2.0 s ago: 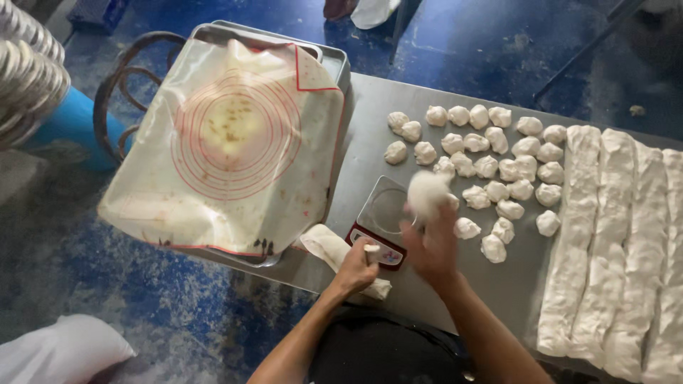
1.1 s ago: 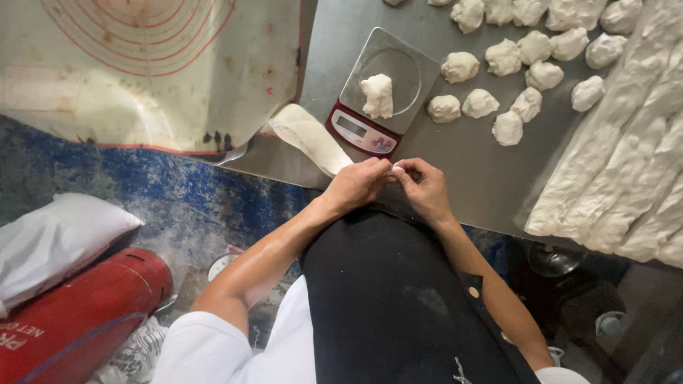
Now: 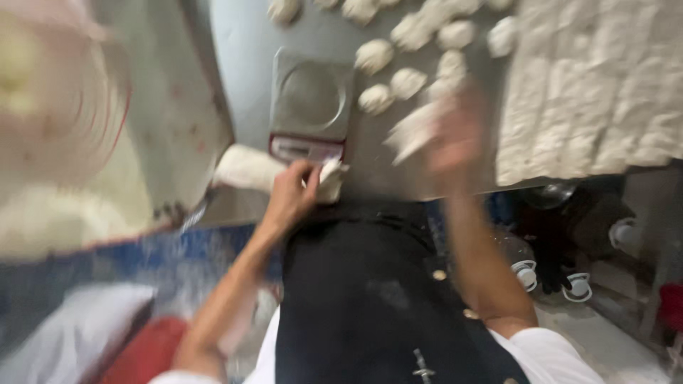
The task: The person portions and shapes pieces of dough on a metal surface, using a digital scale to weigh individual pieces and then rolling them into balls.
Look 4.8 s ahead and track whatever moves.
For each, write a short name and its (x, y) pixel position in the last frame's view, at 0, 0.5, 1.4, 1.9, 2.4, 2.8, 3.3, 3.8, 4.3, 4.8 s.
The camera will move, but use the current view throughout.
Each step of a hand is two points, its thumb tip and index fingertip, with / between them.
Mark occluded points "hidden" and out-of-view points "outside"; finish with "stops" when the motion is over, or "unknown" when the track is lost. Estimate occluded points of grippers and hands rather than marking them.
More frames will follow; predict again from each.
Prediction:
long dough strip: (267, 173) (272, 167) (275, 198) (275, 191) (283, 191) (277, 188) (285, 191) (301, 191) (296, 197) (312, 205)
small dough ball: (416, 130) (502, 78) stops
small dough ball: hidden hidden (351, 195) (325, 119) (329, 117) (329, 117) (327, 106) (512, 85) (480, 98) (480, 98)
left hand: (318, 173)/(318, 170) (326, 186)/(320, 175) (343, 171)/(337, 171) (321, 181)/(320, 174) (343, 199)/(339, 184) (346, 195)/(344, 187) (351, 196)/(345, 177) (318, 205)/(311, 180) (269, 186)/(275, 184) (303, 198)/(311, 185)
right hand: (438, 131)/(459, 105) (355, 174)/(350, 160) (341, 199)/(332, 200) (323, 153)/(322, 142) (346, 189)/(345, 183) (351, 186)/(351, 182) (312, 122)/(312, 97) (463, 102)/(484, 83) (323, 179)/(320, 170) (311, 185)/(307, 171)

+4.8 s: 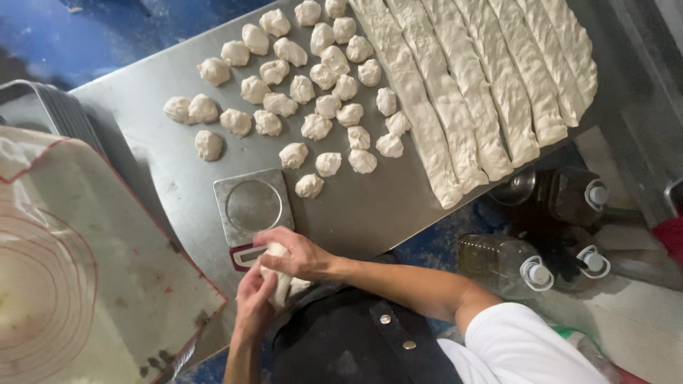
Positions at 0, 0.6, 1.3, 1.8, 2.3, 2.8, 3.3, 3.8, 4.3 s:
long dough strip: (277, 275) (256, 269) (269, 260) (263, 261) (265, 263) (257, 262) (278, 255) (296, 251) (273, 269)
small dough ball: hidden (296, 316) (245, 189) (245, 189) (245, 189) (245, 189) (245, 189) (338, 127) (388, 150)
left hand: (268, 272)/(276, 258) (300, 236)/(296, 237) (303, 245)/(303, 235) (310, 240)/(306, 236) (290, 240)/(281, 231) (304, 246)/(300, 238) (331, 248)/(318, 220) (302, 223)/(306, 217) (321, 225)/(327, 215)
right hand: (265, 259)/(263, 248) (299, 324)/(295, 324) (306, 243)/(303, 234) (309, 232)/(309, 229) (264, 216)/(251, 190) (298, 235)/(296, 230) (250, 198)/(238, 153) (304, 187)/(302, 152) (300, 226)/(297, 210)

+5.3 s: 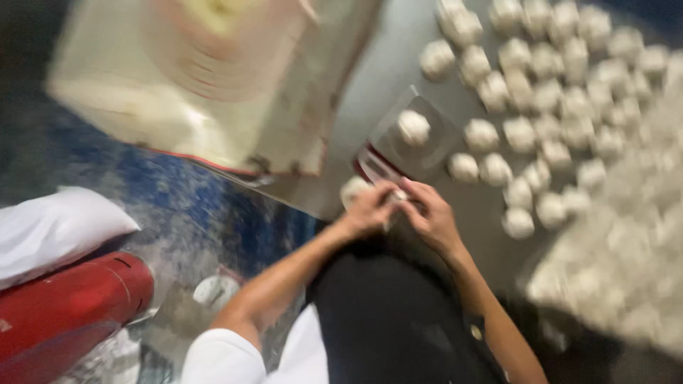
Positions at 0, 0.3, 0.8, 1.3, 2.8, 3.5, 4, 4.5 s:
long dough strip: (361, 194) (373, 189) (371, 190) (397, 210) (386, 185) (407, 202) (388, 193) (379, 193)
small dough ball: (413, 127) (413, 127) (413, 127) (433, 124) (507, 204) stops
small dough ball: hidden hidden hidden hidden (419, 230) (435, 120) (437, 118) (505, 172)
left hand: (398, 202)/(401, 192) (420, 211)/(422, 191) (425, 219)/(424, 212) (394, 217)/(402, 194) (400, 188)/(389, 182) (418, 202)/(419, 191) (389, 171)/(380, 145) (372, 183)/(367, 166)
right hand: (406, 200)/(407, 181) (424, 203)/(424, 199) (486, 155)/(487, 139) (436, 116)/(462, 93) (447, 232)/(447, 203) (423, 197)/(423, 194) (454, 127)/(463, 107) (496, 167)/(506, 162)

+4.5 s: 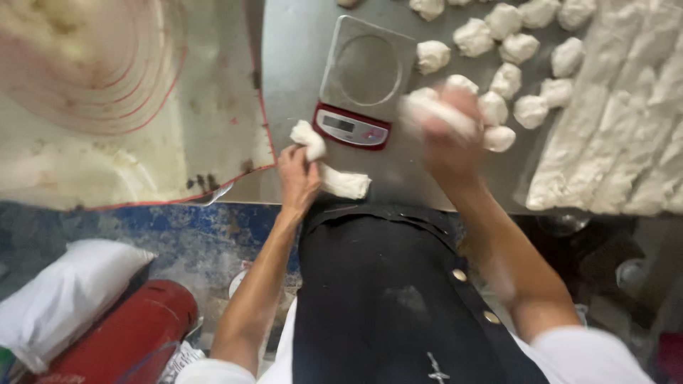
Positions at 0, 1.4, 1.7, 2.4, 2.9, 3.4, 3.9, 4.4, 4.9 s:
long dough strip: (329, 171) (308, 170) (313, 174) (308, 178) (351, 172) (357, 167) (389, 185) (406, 177) hidden
small dough ball: (435, 112) hidden (430, 157) stops
small dough ball: hidden (416, 80) (354, 79) (354, 79) (379, 78) (557, 155) (492, 185) stops
left hand: (317, 163)/(306, 148) (336, 164)/(332, 152) (339, 169)/(338, 159) (355, 177)/(356, 169) (340, 197)/(340, 161) (351, 183)/(355, 176) (376, 200)/(372, 201) (407, 201)/(400, 176) (380, 186)/(378, 166)
right hand: (411, 119)/(424, 107) (374, 121)/(385, 90) (352, 171)/(351, 157) (368, 149)/(366, 148) (380, 73)/(383, 66) (517, 172)/(532, 174) (413, 172)/(411, 146) (404, 177)/(398, 170) (363, 171)/(362, 154)

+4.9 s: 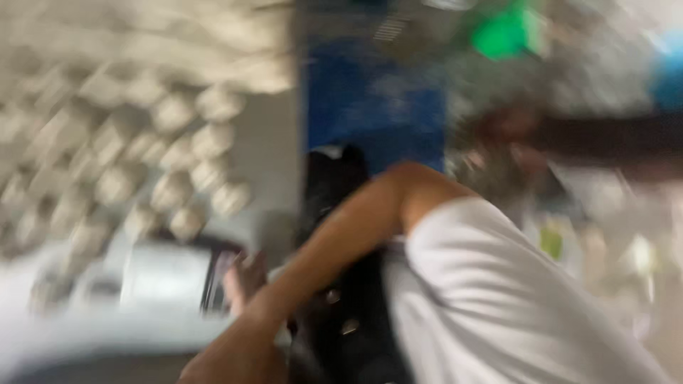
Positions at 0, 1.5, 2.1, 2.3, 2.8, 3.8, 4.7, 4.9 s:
long dough strip: hidden (248, 271) (247, 286) (249, 292) (255, 289) (255, 285) (176, 281) (176, 281)
small dough ball: hidden (181, 254) (181, 254) (181, 254) (181, 254) (181, 254) (319, 139) (312, 142)
left hand: (267, 245)/(250, 238) (262, 267)/(257, 265) (233, 288)/(240, 279) (235, 290)/(241, 279) (255, 292)/(260, 280) (259, 283)/(247, 278) (206, 275)/(157, 285) (189, 302)/(149, 313)
right hand: (227, 290)/(219, 274) (246, 269)/(247, 264) (220, 285)/(197, 282) (241, 289)/(229, 286) (195, 310)/(149, 308) (159, 326)/(138, 326) (322, 164)/(323, 139) (311, 179)/(306, 173)

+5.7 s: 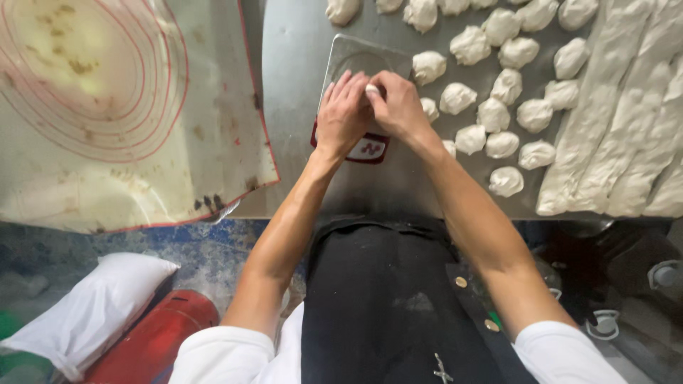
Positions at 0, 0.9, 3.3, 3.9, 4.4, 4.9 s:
long dough strip: (368, 93) (453, 141) stops
left hand: (365, 101)/(365, 78) (363, 124)/(360, 107) outside outside outside outside/(674, 212)
right hand: (368, 91)/(372, 83) (422, 170)/(439, 119) unknown

